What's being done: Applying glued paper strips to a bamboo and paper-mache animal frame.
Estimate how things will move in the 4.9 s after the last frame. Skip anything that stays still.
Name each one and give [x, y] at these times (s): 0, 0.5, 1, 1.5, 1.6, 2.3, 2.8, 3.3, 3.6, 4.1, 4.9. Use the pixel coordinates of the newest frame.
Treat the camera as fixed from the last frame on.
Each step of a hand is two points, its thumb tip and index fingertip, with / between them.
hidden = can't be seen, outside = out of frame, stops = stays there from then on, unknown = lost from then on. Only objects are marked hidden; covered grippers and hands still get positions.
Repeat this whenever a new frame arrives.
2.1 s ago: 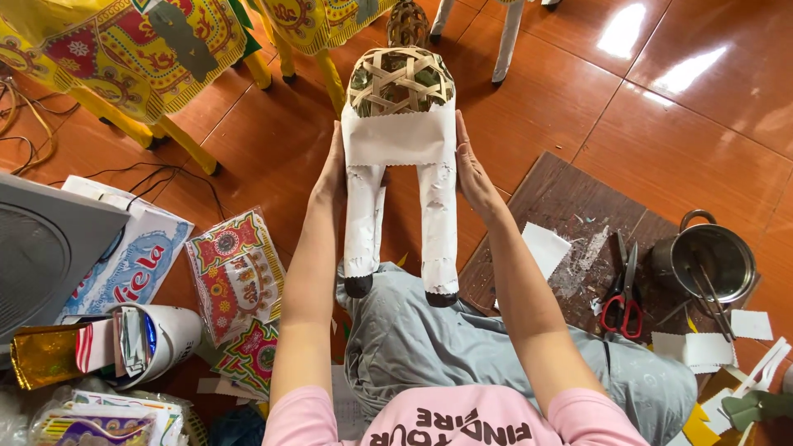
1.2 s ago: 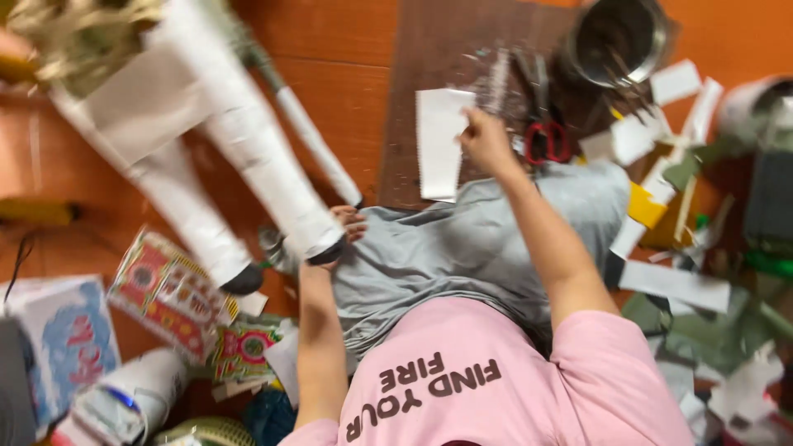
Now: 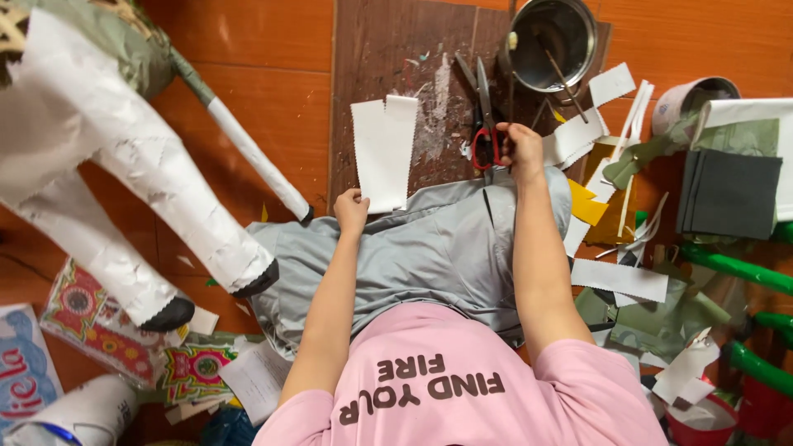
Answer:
thin glue brush: [512, 81] [380, 154] [381, 207] [407, 237] [404, 218] [393, 166] [516, 47] stops
white serrated paper strip: [375, 157] [367, 167] [368, 171] [366, 176] [371, 184] [371, 177] [375, 177] [353, 166] [342, 143] outside [101, 2]
left hand: [368, 199]/[362, 192] [366, 208]/[363, 195] [364, 211]/[376, 204] [358, 212]/[371, 208] [361, 218]/[375, 213] [370, 234]/[385, 227] [350, 193]/[369, 184] [317, 183]/[305, 160] [285, 208]/[276, 204] outside outside
right hand: [510, 123]/[500, 123] [413, 175]/[399, 158] [414, 226]/[398, 217] [433, 261]/[423, 250] [430, 248]/[420, 234] [418, 197]/[406, 182] [424, 160]/[406, 156] [357, 210]/[348, 207] [311, 209]/[291, 154] outside outside

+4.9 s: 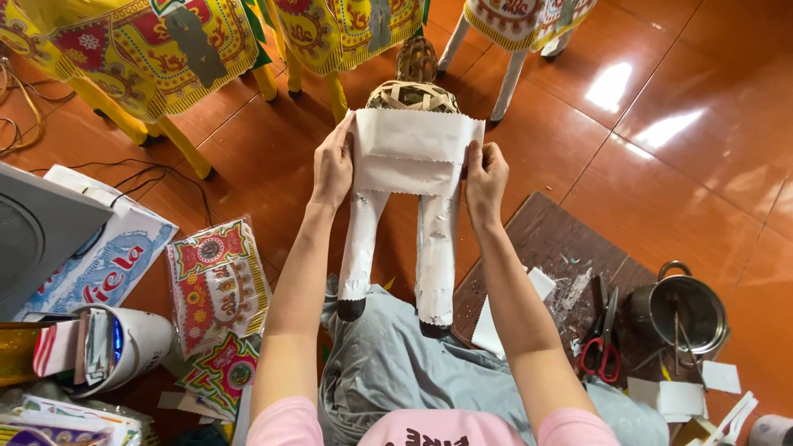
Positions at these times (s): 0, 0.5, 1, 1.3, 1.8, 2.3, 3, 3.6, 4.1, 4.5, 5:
bamboo and paper animal frame: [409, 167] [409, 167] [408, 193] [397, 169] [395, 182] stops
thin glue brush: [677, 337] [677, 337] [677, 337] [686, 341] [704, 348] [683, 329] [534, 298] [514, 399] [517, 296] [537, 306] [667, 328]
white serrated paper strip: [415, 136] [411, 137] [411, 158] [395, 151] stops
white serrated paper strip: hidden hidden hidden hidden [513, 304] [507, 307] [501, 311] [501, 316] [499, 310] [506, 307] [511, 308]
left hand: [347, 137]/[352, 110] [347, 142]/[359, 124] [363, 167]/[371, 154] [355, 284]/[350, 292] [493, 340]/[483, 327] [489, 341]/[479, 326] [483, 340]/[489, 339] [477, 341]/[483, 344] [484, 349]/[473, 329] [486, 355]/[490, 350] [489, 347]/[492, 348]
right hand: [474, 141]/[468, 161] [473, 151]/[467, 127] [475, 177]/[476, 148] [531, 265]/[537, 247] [692, 388]/[709, 368] [679, 379]/[683, 366] [546, 343]/[541, 319] [532, 441]/[525, 428] [522, 335]/[519, 313] [538, 348]/[537, 325] [646, 350]/[646, 341]

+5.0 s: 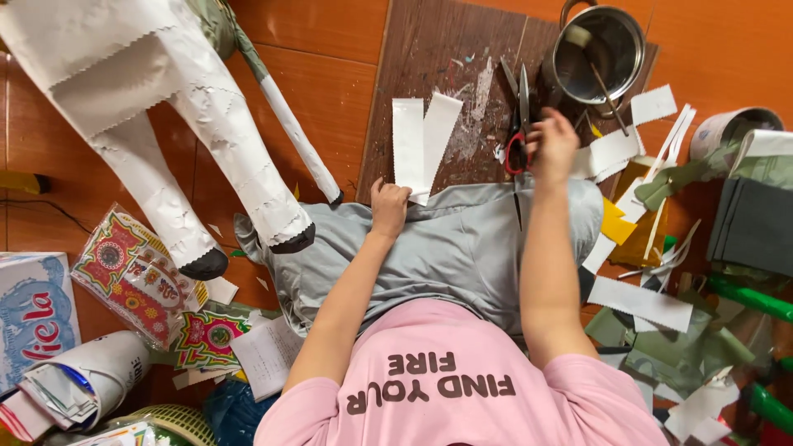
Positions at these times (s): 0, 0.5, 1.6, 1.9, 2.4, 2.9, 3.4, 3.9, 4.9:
bamboo and paper animal frame: [136, 74] [136, 74] [136, 74] [136, 74] [136, 74] [136, 74] [136, 74] [136, 74] [136, 95]
thin glue brush: [558, 81] [570, 101] stops
white serrated paper strip: [409, 146] [407, 136] [399, 133] [383, 116] [316, 128] outside [36, 5] [35, 12] [26, 11]
left hand: [406, 195]/[409, 194] [400, 165]/[397, 157] [389, 138]/[386, 131] [371, 109]/[371, 100] [244, 174]/[228, 167] outside outside outside outside
right hand: [547, 115]/[546, 105] [514, 144]/[508, 140] [415, 176]/[416, 166] [401, 183]/[404, 185] [376, 85]/[373, 76] outside outside outside outside

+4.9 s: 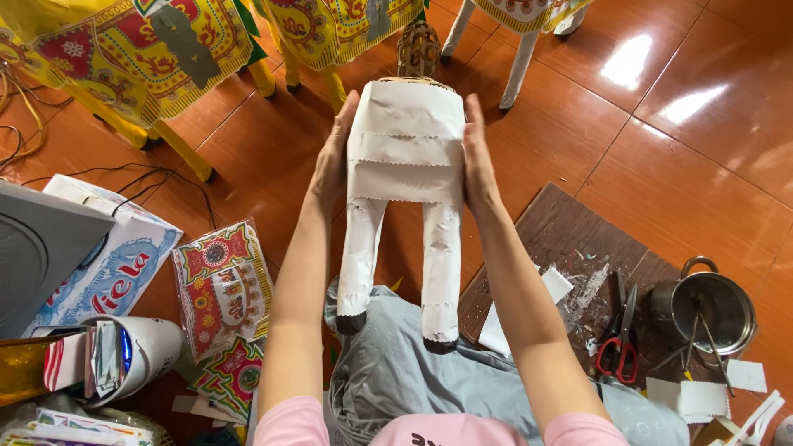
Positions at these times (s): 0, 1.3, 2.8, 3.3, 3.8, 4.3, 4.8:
bamboo and paper animal frame: [405, 171] [406, 175] [447, 247] [439, 222] stops
thin glue brush: [691, 341] [691, 341] [691, 341] [691, 341] [741, 353] [718, 342] [551, 309]
white serrated paper strip: hidden [588, 332] [588, 332] [588, 332] [573, 312] [559, 320] [538, 318]
stack of white paper strips: [508, 320] [508, 320] [508, 320] [552, 326] [546, 316] stops
left hand: [336, 114]/[352, 91] [372, 256]/[367, 220] [399, 279]/[390, 250] [452, 354]/[456, 339] [503, 344]/[493, 327] [494, 338]/[490, 327] [503, 340]/[499, 330]
right hand: [478, 125]/[482, 93] [437, 265]/[432, 232] [450, 314]/[462, 271] [502, 363]/[496, 352] [700, 376]/[734, 359] [706, 388]/[707, 366] [561, 345]/[556, 327]

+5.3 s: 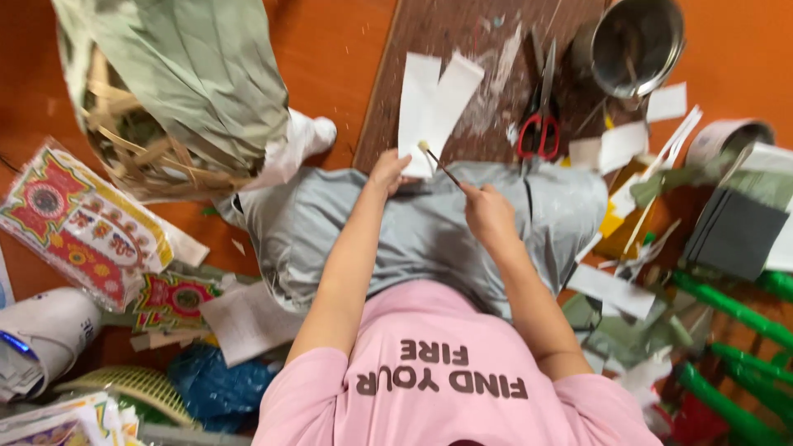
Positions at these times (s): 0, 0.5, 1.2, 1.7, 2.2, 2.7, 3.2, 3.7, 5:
thin glue brush: [442, 167] [452, 198] [468, 80] [577, 34] [640, 76] stops
white serrated paper strip: [418, 114] [421, 115] [435, 101] [444, 102] [437, 102] [427, 96] [330, 197] [231, 162] [292, 125]
left hand: [412, 154]/[418, 151] [410, 153]/[414, 149] [403, 164]/[406, 140] [408, 154]/[410, 146] [406, 144]/[409, 140] [394, 129]/[400, 117] [276, 205]/[273, 199] [135, 105]/[153, 99] [154, 62]/[173, 70]
right hand: [470, 196]/[462, 186] [477, 237]/[467, 221] [467, 127]/[460, 103] [531, 90]/[533, 75] [462, 131]/[454, 121] [436, 141]/[437, 119] [402, 157]/[398, 146] [341, 142]/[341, 138] [347, 96]/[354, 4]

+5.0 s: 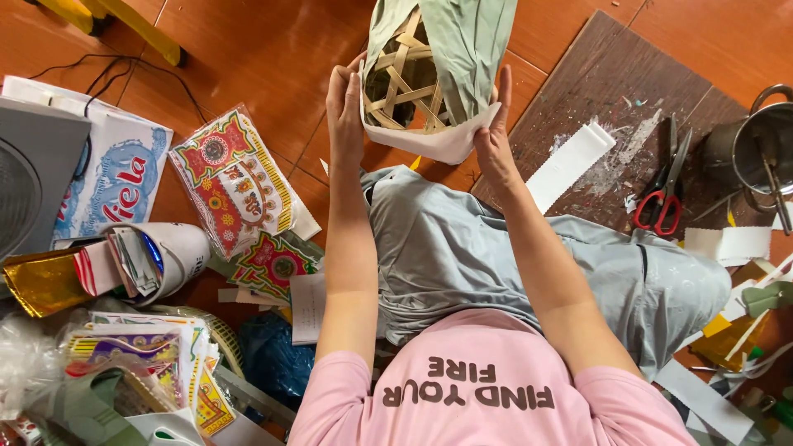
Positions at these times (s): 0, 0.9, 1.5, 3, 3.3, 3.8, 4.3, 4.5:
thin glue brush: [771, 183] [771, 183] [771, 183] outside outside [713, 138] [559, 150] [545, 215]
white serrated paper strip: [434, 144] [409, 134] [419, 138] [386, 149] stops
white serrated paper strip: hidden hidden hidden [551, 178] [546, 168] [519, 170] [516, 178] [511, 182]
stack of white paper strips: [567, 167] [567, 167] [567, 167] [551, 175] [560, 167] stops
left hand: [353, 75]/[361, 84] [317, 95]/[326, 77] [343, 116]/[351, 78] [515, 199]/[509, 191] [518, 196]/[517, 182] [507, 201]/[509, 187] [501, 207]/[510, 200] [496, 208]/[506, 206]
right hand: [485, 133]/[509, 69] [494, 109]/[503, 52] [477, 89]/[496, 40] [792, 214]/[787, 211] outside [709, 189]/[704, 177] [564, 187]/[557, 180] [558, 239]/[551, 236]

